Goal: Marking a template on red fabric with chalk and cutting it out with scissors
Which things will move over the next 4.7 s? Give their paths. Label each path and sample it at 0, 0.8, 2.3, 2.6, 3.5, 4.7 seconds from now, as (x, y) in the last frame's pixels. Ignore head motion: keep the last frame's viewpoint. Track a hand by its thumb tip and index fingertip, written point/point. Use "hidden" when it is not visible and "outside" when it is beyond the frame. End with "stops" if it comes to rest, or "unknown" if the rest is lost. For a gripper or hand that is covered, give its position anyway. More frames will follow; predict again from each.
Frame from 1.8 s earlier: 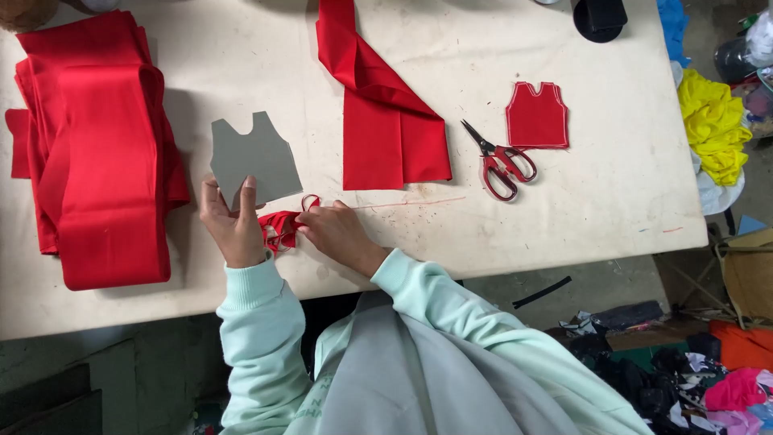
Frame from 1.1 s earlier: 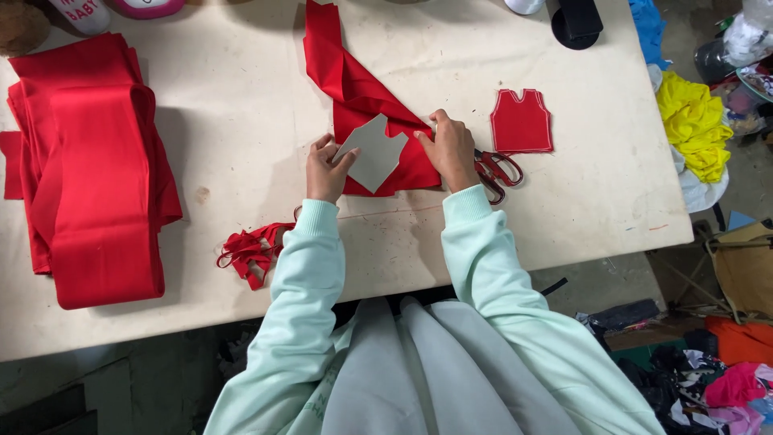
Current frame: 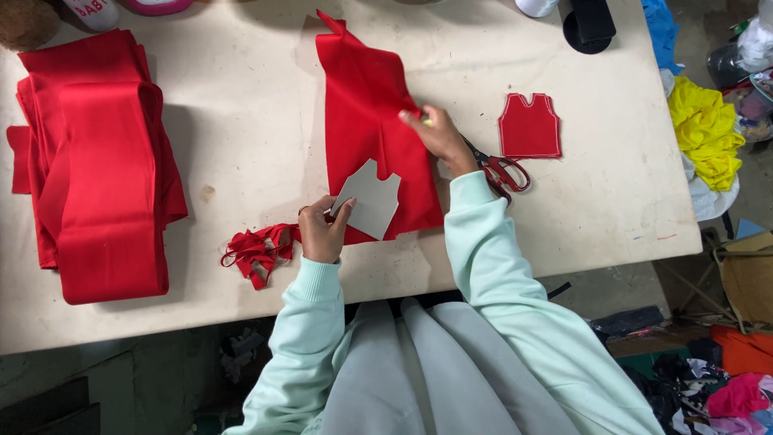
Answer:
grey vest-shaped template: (368, 201) (364, 217) (410, 217) (409, 222) stops
long red fabric piece: (374, 135) (375, 154) stops
yellow tailor's chalk: (425, 118) (441, 133) (447, 217) (449, 225) (450, 234) (449, 233)
left hand: (354, 199)/(351, 203) (345, 220)/(340, 221) (391, 230)/(394, 197) (392, 238)/(393, 204) (388, 244)/(377, 194) (386, 246)/(379, 196)
right hand: (403, 112)/(419, 111) (415, 146)/(426, 139) (413, 235)/(418, 191) (414, 240)/(426, 194) (417, 246)/(417, 210) (416, 246)/(418, 211)

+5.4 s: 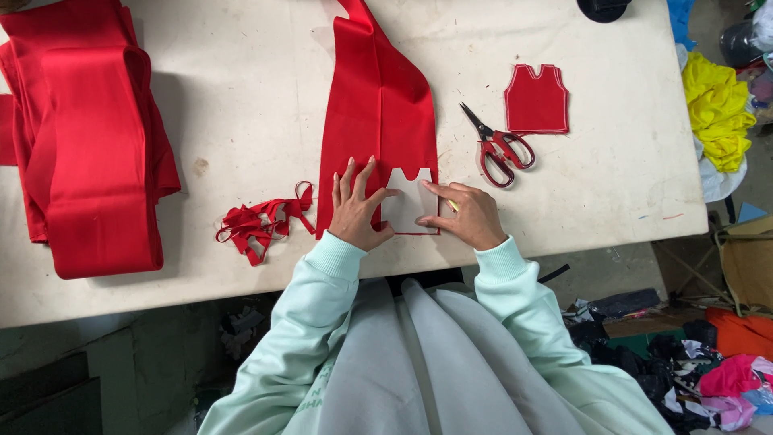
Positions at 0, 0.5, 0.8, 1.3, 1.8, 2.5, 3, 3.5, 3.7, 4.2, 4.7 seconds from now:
yellow tailor's chalk: (453, 205) (453, 205) (452, 205) (452, 205) (452, 204) (451, 204) (451, 204) (449, 203) (450, 202) (437, 183) (423, 164)
left hand: (390, 226)/(397, 192) (388, 225)/(394, 191) (390, 226)/(394, 190) (392, 224)/(393, 190) (385, 223)/(384, 180) (383, 221)/(389, 193) (386, 215)/(397, 194) (392, 205)/(403, 192) (389, 203)/(401, 189) (407, 221)/(408, 196) (387, 210)/(403, 186)
right hand: (420, 225)/(420, 184) (420, 223)/(421, 186) (420, 223)/(420, 187) (421, 222)/(420, 186) (421, 223)/(420, 186) (421, 222)/(420, 185) (420, 222)/(420, 185) (420, 220)/(417, 186) (420, 220)/(417, 184) (441, 175)/(427, 169) (417, 160)/(412, 127)

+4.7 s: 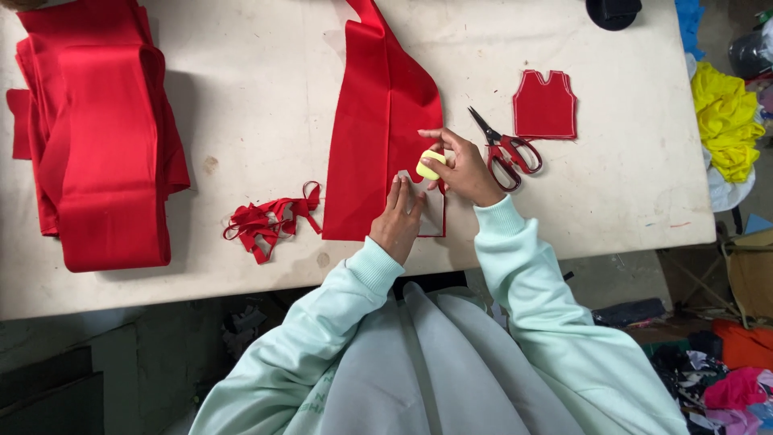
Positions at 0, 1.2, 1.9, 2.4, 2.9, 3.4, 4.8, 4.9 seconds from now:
yellow tailor's chalk: (430, 166) (413, 157) (414, 160) (416, 164) (416, 165) stops
left hand: (393, 211)/(409, 188) (402, 211)/(419, 186) (425, 224)/(424, 193) stops
right hand: (424, 161)/(420, 129) (409, 161)/(411, 146) (408, 166)/(411, 152) (408, 169)/(414, 156) (410, 171)/(413, 158) (415, 172)/(411, 159) (421, 172)/(413, 167) (420, 172)/(414, 167)

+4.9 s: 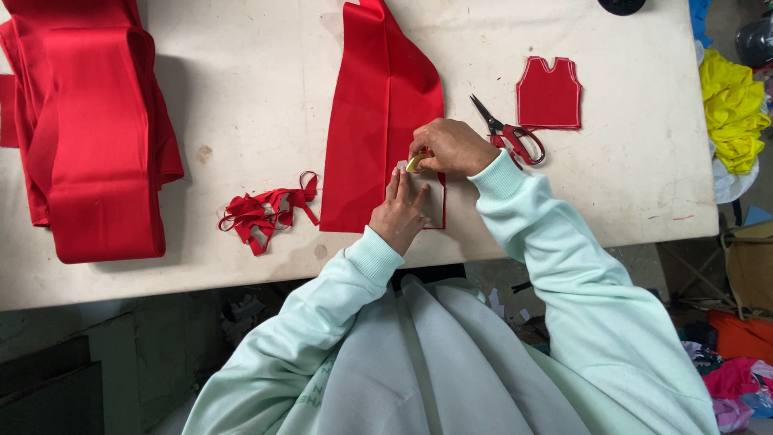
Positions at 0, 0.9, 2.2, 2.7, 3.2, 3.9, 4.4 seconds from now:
yellow tailor's chalk: (414, 163) (418, 157) (421, 164) (422, 164) (421, 157) (430, 152) (425, 158)
right hand: (422, 166)/(415, 160) (421, 163)/(417, 154) (430, 160)/(423, 157) (430, 161)/(425, 162) (431, 154)/(427, 155) stops

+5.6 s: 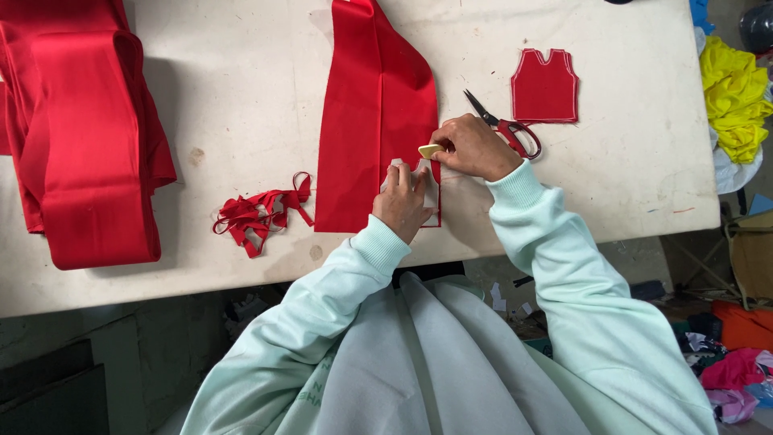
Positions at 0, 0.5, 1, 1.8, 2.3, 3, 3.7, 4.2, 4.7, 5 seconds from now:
yellow tailor's chalk: (430, 150) (438, 151) (439, 155) (440, 162) (441, 168) (442, 168) (443, 169) (446, 178) stops
left hand: (415, 206)/(422, 168) (420, 207)/(422, 171) (432, 209)/(421, 172) (430, 211)/(421, 172) (430, 210)/(421, 171) (430, 207)/(422, 169) (433, 207)/(422, 170) (430, 207)/(423, 170) (425, 208)/(423, 171) (427, 216)/(423, 172)
right hand: (435, 155)/(435, 152) (440, 158)/(442, 156) (437, 164)/(442, 161) (436, 174)/(443, 171) (439, 179)/(445, 176) (442, 179)/(447, 176) (438, 179)/(446, 175) (439, 187)/(448, 184) (440, 187)/(450, 189) (440, 192)/(449, 194)

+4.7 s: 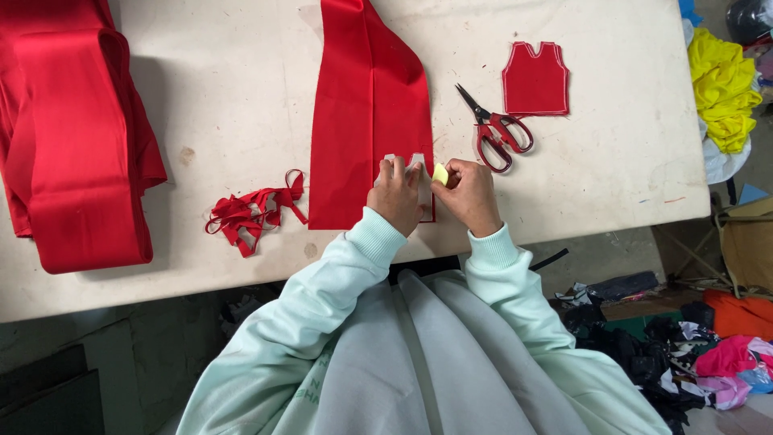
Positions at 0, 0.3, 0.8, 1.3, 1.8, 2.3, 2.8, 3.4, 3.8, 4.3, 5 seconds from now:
grey vest-shaped template: (408, 190) (409, 190) (410, 190) (410, 190) (410, 190) (409, 191) (407, 189) (408, 175) (408, 149) stops
long red fabric piece: (370, 112) (370, 112) (370, 112) (370, 112) (370, 112) (370, 112) (368, 114) (370, 99) (370, 80) stops
yellow tailor's chalk: (440, 175) (441, 178) (441, 188) (441, 196) (441, 206) (448, 184) (399, 71) (400, 41) (400, 10) (420, 36) (389, 180)
left hand: (420, 203)/(416, 167) (421, 212)/(416, 167) (421, 211)/(415, 168) (422, 211)/(416, 166) (421, 211)/(416, 167) (421, 209)/(414, 168) (412, 207)/(415, 171) (412, 188)/(413, 156) (398, 160)/(413, 131) (397, 161)/(411, 131) (382, 162)/(401, 138)
right hand: (433, 182)/(444, 184) (433, 186)/(443, 188) (433, 196)/(444, 198) (436, 206)/(443, 208) (433, 214)/(443, 219) (441, 194)/(446, 195) (394, 78)/(398, 77) (393, 51)/(406, 53) (391, 19)/(404, 19) (411, 42)/(415, 44) (390, 185)/(394, 181)

